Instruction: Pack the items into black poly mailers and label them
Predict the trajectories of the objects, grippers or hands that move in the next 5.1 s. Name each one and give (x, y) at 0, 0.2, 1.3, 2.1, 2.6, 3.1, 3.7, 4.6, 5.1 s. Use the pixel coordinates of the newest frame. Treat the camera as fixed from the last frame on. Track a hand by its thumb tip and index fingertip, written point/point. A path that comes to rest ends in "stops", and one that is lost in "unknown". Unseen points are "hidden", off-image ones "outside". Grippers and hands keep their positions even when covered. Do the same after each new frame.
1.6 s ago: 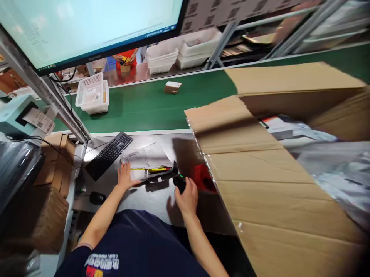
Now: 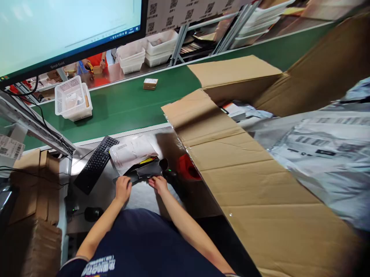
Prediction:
white and yellow parcel: (134, 154) (135, 153) (134, 155) (135, 157) (134, 155) (137, 163) (136, 168) (145, 163) (147, 183)
black poly mailer: (143, 172) (142, 172) (142, 173) (144, 174) (140, 172) (139, 175) (139, 179) (139, 178) (136, 178)
left hand: (129, 183)/(130, 179) (123, 181)/(120, 177) (124, 181)/(122, 180) (125, 183)/(123, 181) (124, 181)/(116, 168) unknown
right hand: (151, 175)/(153, 176) (158, 171)/(160, 171) (159, 168)/(159, 162) (158, 169)/(160, 164) (157, 168)/(158, 158) (159, 169)/(161, 164) (158, 168)/(158, 160) (157, 157)/(158, 155) (157, 157)/(160, 155)

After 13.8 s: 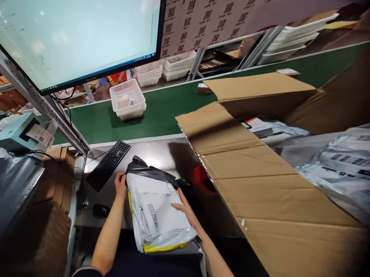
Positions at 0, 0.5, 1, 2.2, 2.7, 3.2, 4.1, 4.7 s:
white and yellow parcel: (159, 213) (151, 209) (148, 207) (140, 199) (139, 174) hidden hidden hidden
black poly mailer: (150, 172) (145, 172) (146, 171) (143, 179) (142, 188) (144, 159) (143, 183) (146, 186)
left hand: (124, 176)/(125, 176) (128, 185)/(124, 183) (129, 185)/(123, 178) (121, 190)/(124, 188) (109, 179)/(111, 169) (109, 155)/(113, 150) (118, 202)/(119, 189) (124, 213)/(123, 214)
right hand: (172, 200)/(177, 189) (163, 195)/(168, 181) (175, 179)/(171, 173) (170, 196)/(171, 200) (180, 183)/(190, 193) (180, 153)/(185, 159) (174, 211)/(173, 202) (171, 215)/(179, 207)

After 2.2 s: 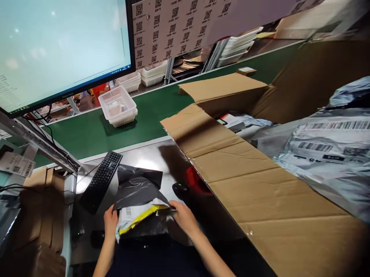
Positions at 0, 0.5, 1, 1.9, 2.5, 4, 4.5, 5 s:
white and yellow parcel: (139, 215) (134, 190) hidden hidden hidden hidden hidden hidden
black poly mailer: (139, 192) (138, 207) (136, 172) (140, 195) (143, 199) (138, 199) stops
left hand: (117, 209)/(120, 206) (102, 201)/(103, 188) (99, 174)/(103, 167) (117, 222)/(116, 206) (124, 235)/(123, 236) (114, 245)/(109, 228) (118, 241)/(112, 224) (111, 241)/(111, 226)
right hand: (169, 207)/(171, 211) (176, 196)/(188, 206) (170, 161)/(176, 168) (175, 220)/(172, 211) (174, 227)/(180, 216) outside unknown

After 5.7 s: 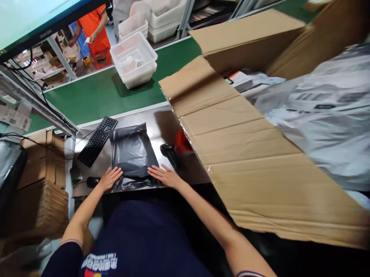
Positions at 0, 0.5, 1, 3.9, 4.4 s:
black poly mailer: (133, 156) (133, 154) (130, 154) (128, 139) (124, 143)
white shipping label: (14, 118) (14, 118) (14, 118) (100, 131) (135, 148)
left hand: (112, 178)/(121, 173) (112, 184)/(120, 177) (104, 158)/(107, 165) (110, 133)/(109, 135) (120, 173)/(122, 173)
right hand: (163, 176)/(149, 172) (162, 175)/(155, 168) (155, 151)/(155, 155) unknown

